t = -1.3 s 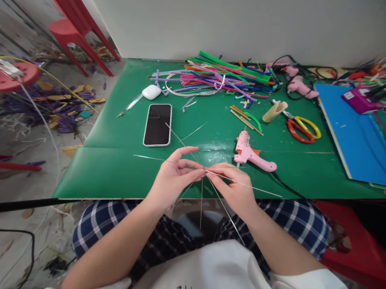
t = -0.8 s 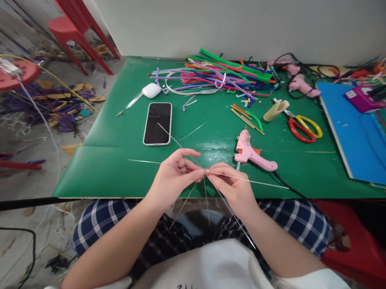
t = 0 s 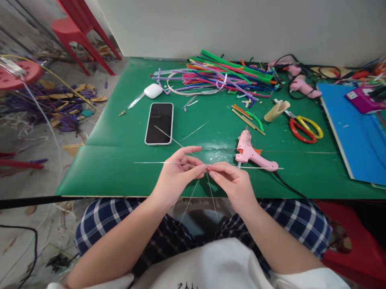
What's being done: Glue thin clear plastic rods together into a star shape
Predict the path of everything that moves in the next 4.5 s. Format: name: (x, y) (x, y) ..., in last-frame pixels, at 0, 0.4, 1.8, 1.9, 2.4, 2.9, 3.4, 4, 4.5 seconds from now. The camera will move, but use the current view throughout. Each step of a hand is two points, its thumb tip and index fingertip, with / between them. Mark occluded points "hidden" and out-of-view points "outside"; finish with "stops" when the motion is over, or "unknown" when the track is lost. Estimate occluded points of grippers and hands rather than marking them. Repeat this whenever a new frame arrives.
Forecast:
star of thin clear plastic rods: (207, 168) (206, 165) (217, 165) (220, 164) (217, 168) (213, 169) (211, 171) stops
left hand: (208, 165)/(202, 150) (207, 163)/(206, 160) (213, 171)/(214, 158) (209, 179)/(217, 157) (199, 152)/(212, 161) (215, 171)/(213, 170) (214, 171)/(211, 172) stops
right hand: (210, 173)/(207, 169) (208, 173)/(206, 165) (223, 165)/(223, 163) (227, 161)/(228, 161) (225, 168)/(222, 169) (218, 167)/(217, 166) (216, 166)/(212, 168) (213, 166)/(210, 169) (212, 166)/(210, 167)

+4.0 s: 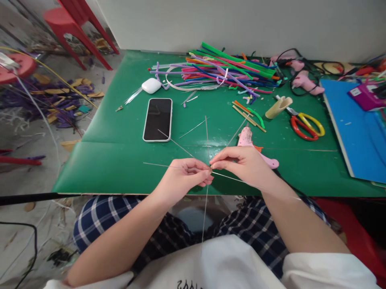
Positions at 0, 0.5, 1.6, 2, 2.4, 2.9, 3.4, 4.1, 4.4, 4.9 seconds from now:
star of thin clear plastic rods: (210, 169) (210, 168) (212, 168) (211, 167) (210, 163) (209, 165) (208, 163) (206, 159) (204, 159) (208, 161)
left hand: (213, 171)/(210, 172) (214, 170)/(210, 172) (212, 170)/(211, 170) (210, 166)/(208, 167) (210, 165)/(206, 159) (210, 168)/(204, 167) (210, 165)/(204, 164) (207, 159)/(203, 158) (206, 160)/(202, 158) (206, 162)/(208, 162)
right hand: (213, 164)/(210, 166) (212, 163)/(210, 165) (218, 173)/(227, 172) (218, 170)/(224, 165) (215, 167)/(207, 166) (218, 170)/(208, 170) (219, 165)/(206, 164) (216, 159)/(206, 159) (207, 168)/(202, 159) (211, 164)/(208, 165)

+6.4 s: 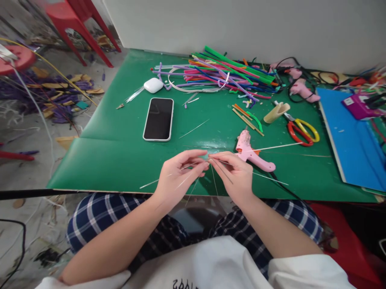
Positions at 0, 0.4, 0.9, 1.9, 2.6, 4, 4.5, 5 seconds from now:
star of thin clear plastic rods: (209, 159) (210, 161) (207, 158) (213, 150) (217, 144) (217, 147) (215, 150) (236, 145)
left hand: (209, 165)/(208, 156) (211, 167)/(210, 163) (211, 162)/(206, 155) (206, 154)/(204, 149) (208, 146)/(215, 138) (216, 163)/(220, 148) (217, 153)/(214, 152) (200, 159)/(207, 134)
right hand: (211, 160)/(208, 160) (210, 163)/(210, 162) (210, 158)/(208, 158) (215, 150)/(215, 153) (220, 146)/(220, 143) (219, 144)/(220, 149) (218, 149)/(215, 150) (241, 146)/(238, 146)

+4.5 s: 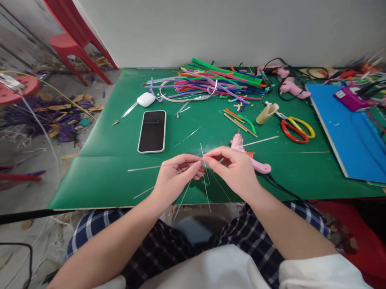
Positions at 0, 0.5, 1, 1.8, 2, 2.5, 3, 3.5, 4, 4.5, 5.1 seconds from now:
star of thin clear plastic rods: (203, 159) (217, 154) (209, 170) (185, 158) (182, 154) (182, 156) (184, 172) (185, 176) (185, 177) (186, 179) (186, 181)
pink hot glue gun: (244, 154) (244, 154) (244, 154) (239, 153) (240, 154) (244, 161) (231, 219) (232, 220) (233, 221) (235, 223) (236, 224)
left hand: (205, 162)/(203, 161) (186, 170)/(192, 145) (202, 175)/(206, 171) (172, 162)/(181, 162) (172, 161)/(179, 157) (172, 156)/(178, 154) (172, 172)/(177, 170) (171, 175)/(179, 175) (174, 177)/(180, 180) (175, 179)/(181, 182) (174, 180)/(181, 182)
right hand: (205, 158)/(203, 159) (223, 155)/(219, 156) (219, 173)/(209, 184) (235, 153)/(238, 147) (237, 166)/(243, 151) (250, 170)/(244, 160) (233, 209)/(225, 201) (233, 215)/(225, 202) (234, 213)/(225, 203) (235, 215)/(226, 205) (236, 215)/(225, 207)

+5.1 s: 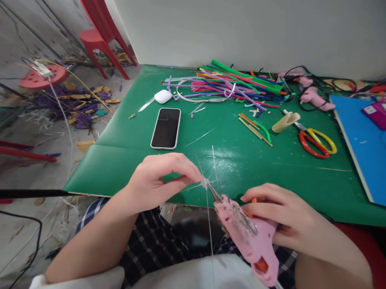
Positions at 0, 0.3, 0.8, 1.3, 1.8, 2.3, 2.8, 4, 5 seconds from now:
pink hot glue gun: (250, 235) (250, 235) (249, 234) (251, 236) (252, 239) (252, 241) (252, 242) (254, 243) (257, 246)
left hand: (193, 180)/(201, 183) (193, 180)/(202, 185) (195, 181)/(202, 187) (193, 182)/(202, 186) (193, 182)/(202, 186) (193, 183)/(202, 187) (193, 185)/(201, 188) (193, 188)/(202, 189) (196, 189)/(206, 190)
right hand: (251, 225)/(239, 215) (250, 227)/(240, 215) (251, 224)/(239, 215) (253, 225)/(241, 216) (254, 230)/(243, 217) (251, 231)/(240, 217) (253, 235)/(241, 220) (255, 234)/(241, 220) (258, 239)/(242, 222)

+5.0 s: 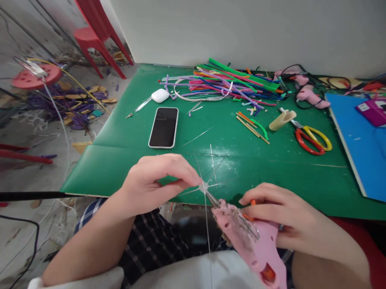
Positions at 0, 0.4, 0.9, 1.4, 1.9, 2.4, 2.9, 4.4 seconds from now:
pink hot glue gun: (252, 241) (254, 242) (252, 243) (256, 243) (256, 244) (256, 243) (260, 245) (260, 246)
right hand: (253, 234)/(237, 218) (256, 237)/(241, 218) (254, 237)/(240, 221) (257, 238)/(243, 220) (257, 238)/(244, 221) (256, 235)/(243, 221) (259, 241)/(246, 222) (258, 240)/(246, 223)

